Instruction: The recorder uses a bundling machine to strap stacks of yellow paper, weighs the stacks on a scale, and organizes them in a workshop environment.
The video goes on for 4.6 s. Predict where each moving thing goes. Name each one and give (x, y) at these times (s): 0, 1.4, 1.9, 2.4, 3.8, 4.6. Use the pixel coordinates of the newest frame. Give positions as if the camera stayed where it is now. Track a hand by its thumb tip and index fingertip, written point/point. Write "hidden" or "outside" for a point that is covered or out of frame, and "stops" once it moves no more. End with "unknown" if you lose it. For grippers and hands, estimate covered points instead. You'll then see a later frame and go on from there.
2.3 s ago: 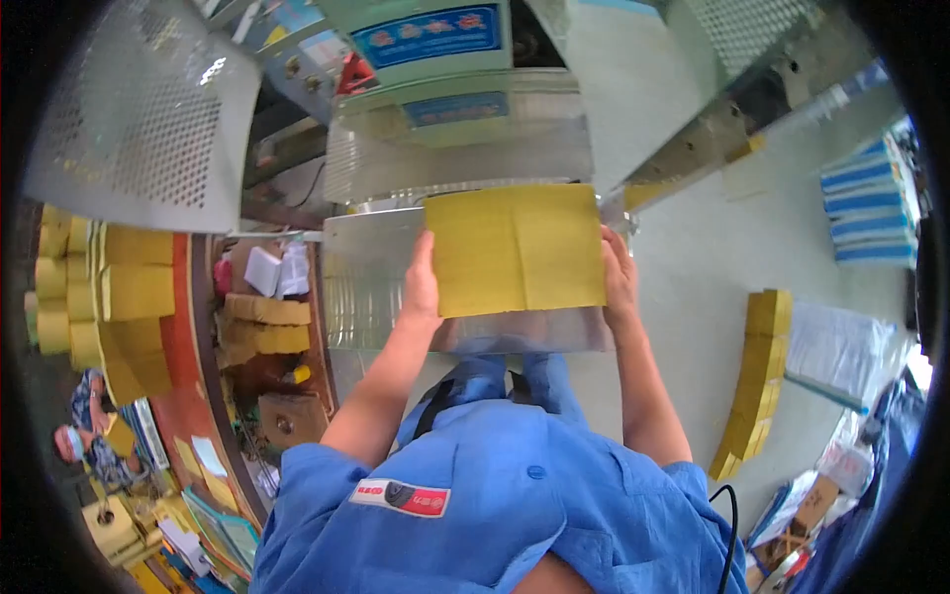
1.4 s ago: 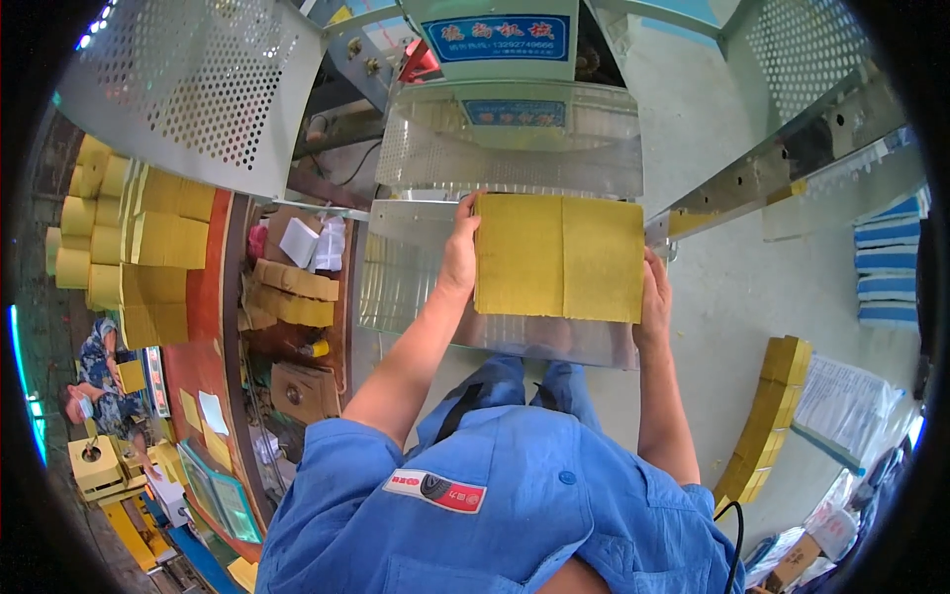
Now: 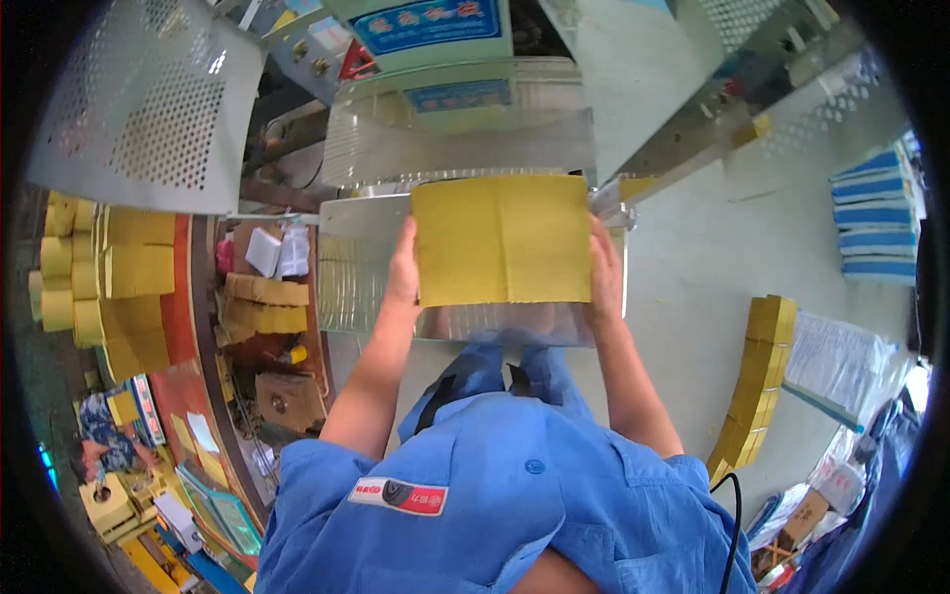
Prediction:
yellow paper stack: (502, 241) (501, 176) (499, 180) (506, 175) (471, 231) (456, 259)
left hand: (409, 219)/(442, 210) (429, 169)/(451, 163) (427, 171)/(450, 162) (442, 167)/(464, 163) (398, 206)/(429, 203) (373, 230)/(409, 213)
right hand: (591, 239)/(583, 219) (573, 180)/(569, 158) (577, 172)/(566, 156) (577, 174)/(556, 163) (562, 237)/(559, 242) (398, 313)/(439, 209)

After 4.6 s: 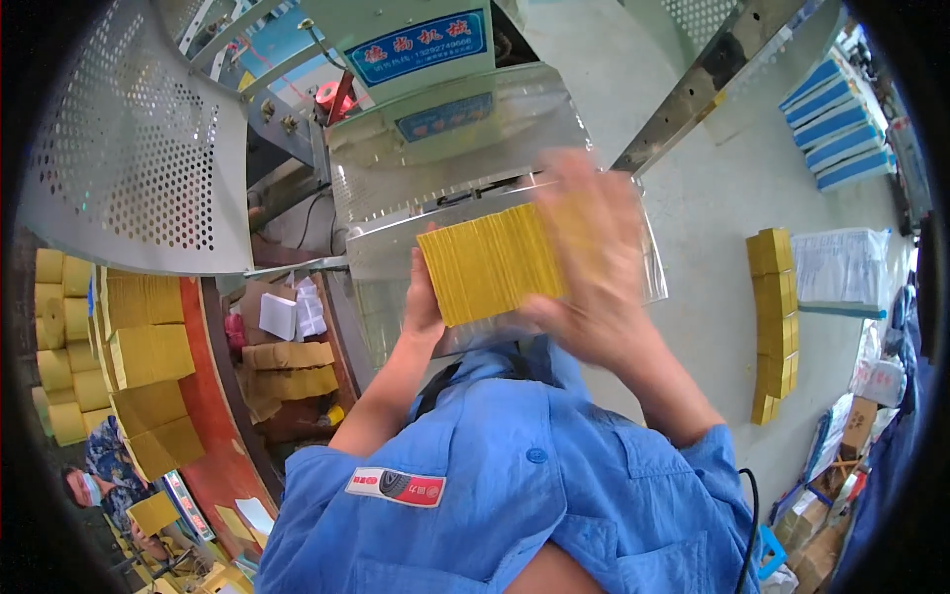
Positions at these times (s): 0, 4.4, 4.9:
yellow paper stack: (502, 260) (878, 377) (883, 378)
right hand: (514, 289)/(541, 178) (869, 403)/(867, 410) (877, 399)/(879, 391)

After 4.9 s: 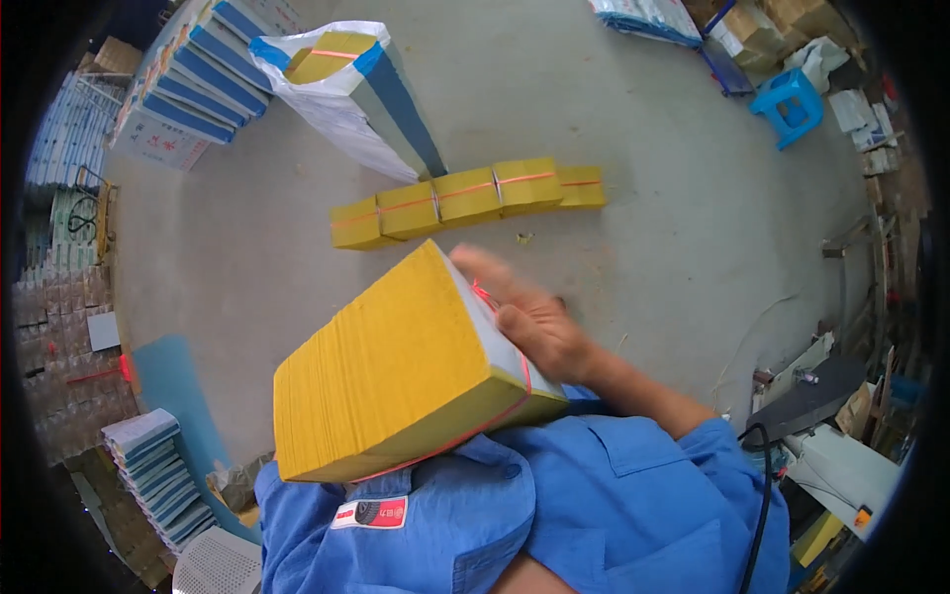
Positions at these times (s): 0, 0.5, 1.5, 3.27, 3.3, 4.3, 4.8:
yellow paper stack: (408, 364) (427, 327) (615, 190) hidden hidden hidden hidden
right hand: (495, 307)/(483, 247) (490, 295)/(462, 291) (648, 181)/(635, 191) (572, 280)/(573, 283) (572, 296)/(572, 297) outside outside

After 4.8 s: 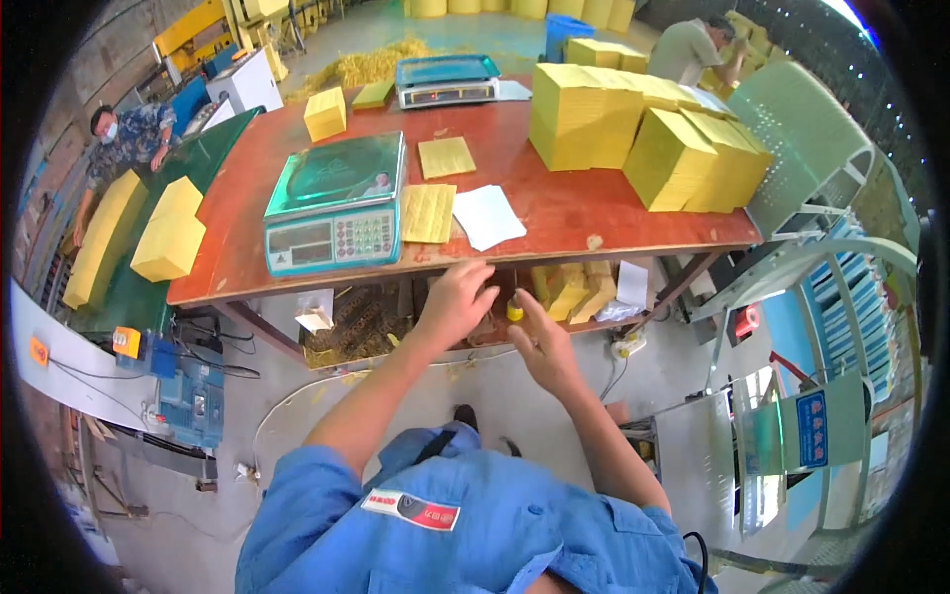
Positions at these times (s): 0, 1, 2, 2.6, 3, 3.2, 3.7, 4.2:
white paper sheet: (488, 217) (492, 202) (483, 214) (513, 229) stops
left hand: (494, 293)/(490, 269) (479, 231)/(483, 237) (486, 224)/(493, 209) (513, 245)/(500, 247) (513, 254)/(504, 246) (514, 246)/(500, 249) (508, 215)/(506, 239) (510, 216)/(510, 239)
right hand: (511, 333)/(524, 295) (504, 234)/(497, 226) (502, 240)/(499, 213) (515, 226)/(515, 207) (551, 271)/(549, 272) (537, 268)/(537, 259) (526, 254)/(517, 244) (530, 258)/(521, 247)

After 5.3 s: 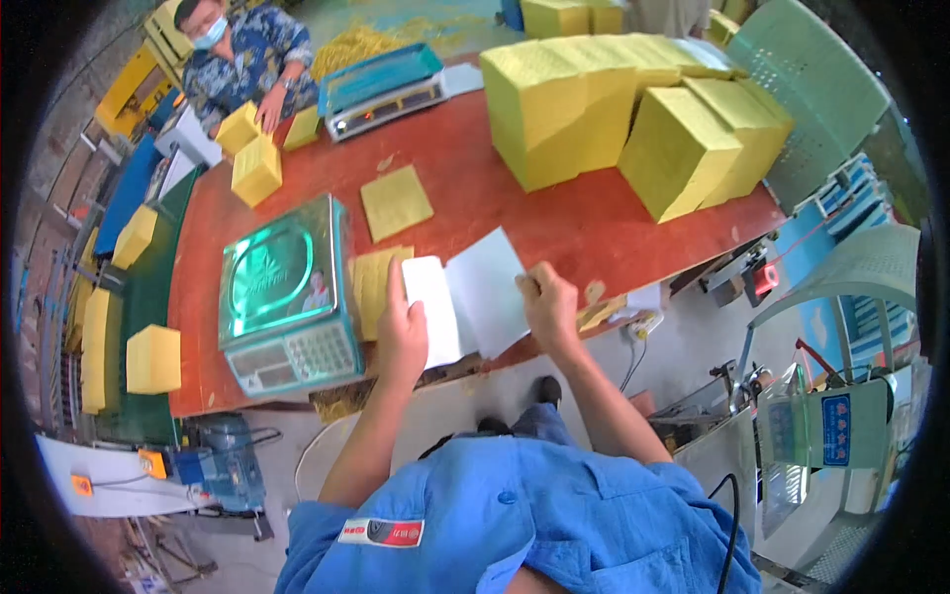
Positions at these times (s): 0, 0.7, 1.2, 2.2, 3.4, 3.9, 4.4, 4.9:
yellow paper stack: (531, 119) (531, 119) (531, 119) (525, 122) (602, 243) (709, 472) (703, 508) (705, 510)
white paper sheet: (490, 291) (558, 241) (556, 250) (569, 200) (604, 307) (722, 529) (716, 554) (713, 554)
white paper sheet: (430, 310) (508, 69) (505, 78) (511, 97) (594, 169) hidden hidden hidden
left hand: (414, 310)/(403, 270) (477, 46)/(470, 47) (464, 60)/(458, 56) (512, 68)/(496, 68) (596, 176)/(599, 177) (725, 447)/(723, 429) (712, 474)/(727, 453) (730, 467)/(721, 472)
right hand: (519, 278)/(533, 287) (587, 231)/(592, 240) (580, 238)/(584, 243) (580, 185)/(575, 178) (621, 327)/(610, 320) (724, 547)/(726, 538) (712, 562)/(713, 553) (712, 549)/(717, 540)

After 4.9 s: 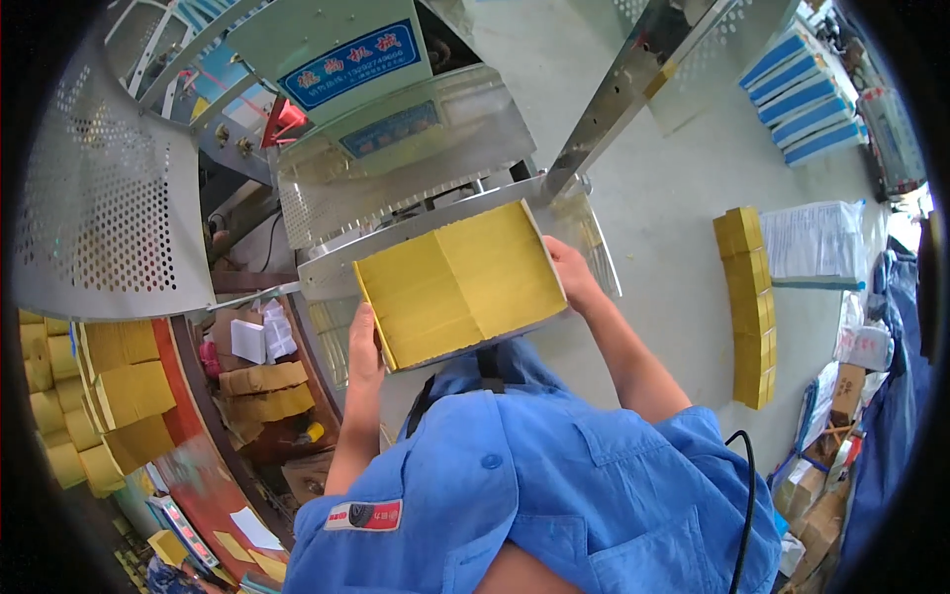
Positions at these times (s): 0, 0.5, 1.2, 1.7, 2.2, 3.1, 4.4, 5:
yellow paper stack: (460, 284) (459, 287) (466, 285) (459, 226) (484, 200) (495, 194) (478, 278) (480, 276)
left hand: (362, 307)/(385, 295) (365, 308)/(388, 296) (362, 302)/(390, 292) (380, 283)/(392, 258) (413, 256)/(416, 232) (412, 240)/(414, 215) (390, 283)/(415, 286) (403, 291)/(422, 274)
right hand: (531, 262)/(524, 245) (549, 242)/(530, 244) (552, 243)/(535, 240) (542, 210)/(528, 192) (572, 205)/(568, 197) (414, 267)/(391, 215) (553, 241)/(552, 250) (563, 247)/(544, 227)

